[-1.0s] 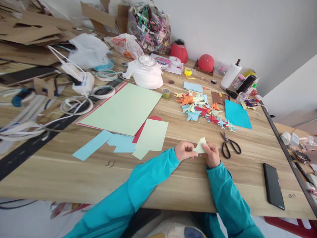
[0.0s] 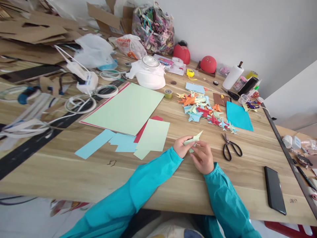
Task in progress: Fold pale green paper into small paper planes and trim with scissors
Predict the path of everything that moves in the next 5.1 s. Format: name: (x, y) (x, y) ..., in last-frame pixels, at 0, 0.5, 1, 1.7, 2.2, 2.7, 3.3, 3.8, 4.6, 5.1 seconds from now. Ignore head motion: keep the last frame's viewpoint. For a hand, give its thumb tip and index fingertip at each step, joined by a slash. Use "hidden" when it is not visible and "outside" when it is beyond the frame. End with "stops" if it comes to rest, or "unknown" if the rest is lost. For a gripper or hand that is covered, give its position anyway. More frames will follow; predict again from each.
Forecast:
small folded pale green paper: (193, 139) (193, 147) (196, 147) stops
left hand: (197, 143)/(195, 137) (193, 147)/(197, 145) (194, 147)/(197, 145) (194, 146)/(198, 149) (194, 145)/(198, 145) (193, 146)/(194, 147) (194, 145)/(195, 145) (195, 147)/(196, 146) (194, 147)/(193, 149) (197, 147)/(194, 149)
right hand: (193, 155)/(191, 148) (198, 148)/(196, 147) stops

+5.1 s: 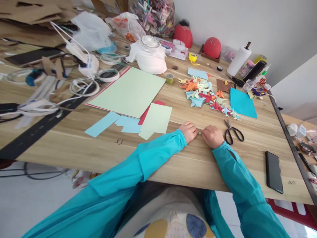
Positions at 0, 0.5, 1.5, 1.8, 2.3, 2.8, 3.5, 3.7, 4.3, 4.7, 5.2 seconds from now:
right hand: (202, 133)/(203, 134) (203, 133)/(202, 133) (204, 133)/(205, 135) (204, 133)/(205, 135) (210, 134)/(209, 134) (203, 140)/(202, 135) (205, 139)/(203, 138) (205, 139)/(203, 139) (203, 140)/(202, 133) stops

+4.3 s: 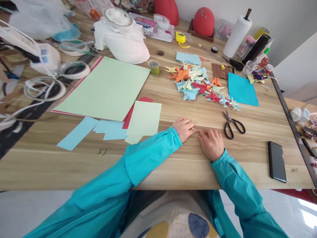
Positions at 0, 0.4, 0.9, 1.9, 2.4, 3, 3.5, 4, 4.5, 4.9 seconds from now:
small folded pale green paper: (198, 130) (198, 130) (197, 129) (198, 129) (198, 130) (194, 130) (193, 129) stops
left hand: (195, 131)/(197, 131) (195, 131)/(197, 131) (194, 131)/(197, 130) (194, 131)/(197, 130) (195, 131)/(197, 130) (192, 128)/(193, 129) (192, 126)/(192, 130) (188, 129)/(192, 129) (187, 130)/(191, 130) (188, 126)/(190, 127)
right hand: (201, 137)/(200, 130) (201, 138)/(200, 131) (200, 138)/(200, 129) (201, 138)/(201, 129) (201, 136)/(202, 127) (196, 134)/(195, 130) (195, 134)/(193, 131) (195, 134)/(193, 132) stops

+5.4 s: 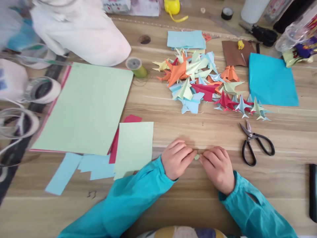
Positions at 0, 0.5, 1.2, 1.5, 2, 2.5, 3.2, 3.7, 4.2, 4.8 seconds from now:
small folded pale green paper: (197, 157) (197, 155) (201, 153) (195, 152) (198, 152) (197, 156) (190, 159) (189, 157) (188, 159) (187, 159)
left hand: (193, 155)/(197, 155) (194, 152)/(193, 151) (198, 151)/(196, 150) (193, 149)/(191, 145) (196, 149)/(192, 148) (194, 156)/(192, 155) (184, 171)/(190, 161) (193, 177)/(190, 159) (192, 176)/(190, 161) (192, 177)/(192, 162)
right hand: (202, 161)/(199, 161) (202, 157)/(201, 157) (201, 155)/(201, 154) (202, 155)/(204, 156) (202, 156)/(202, 157) (201, 158)/(201, 158) (198, 166)/(198, 166) (200, 173)/(195, 163) (202, 173)/(195, 165) (201, 171)/(194, 163)

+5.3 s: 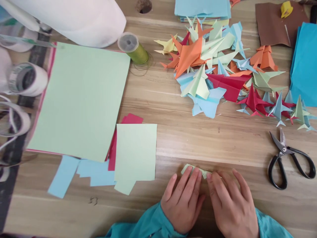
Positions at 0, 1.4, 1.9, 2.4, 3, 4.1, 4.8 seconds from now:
small folded pale green paper: (198, 171) (200, 172) (202, 172) (202, 172) (196, 171) (205, 175) (209, 172)
left hand: (203, 192)/(202, 174) (204, 190)/(204, 173) (203, 190)/(202, 172) (204, 189)/(200, 170) (186, 178)/(178, 160) (204, 178)/(204, 169) (209, 183)/(208, 172)
right hand: (216, 193)/(206, 180) (215, 192)/(206, 180) (215, 193)/(206, 180) (213, 189)/(206, 178) (213, 181)/(208, 172) (207, 180)/(210, 173) (211, 178)/(212, 176)

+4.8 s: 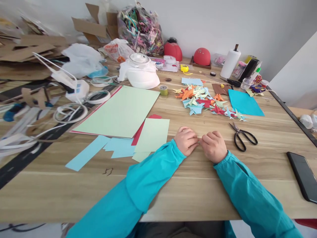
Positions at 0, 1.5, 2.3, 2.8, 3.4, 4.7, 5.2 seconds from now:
small folded pale green paper: (200, 139) (199, 139) (196, 136) (197, 135) (195, 136) (189, 133) (190, 135)
left hand: (200, 143)/(199, 142) (198, 138)/(195, 139) (197, 138)/(197, 135) (196, 131)/(196, 131) (200, 141)/(198, 131) (202, 142)/(197, 125) (203, 144)/(199, 127)

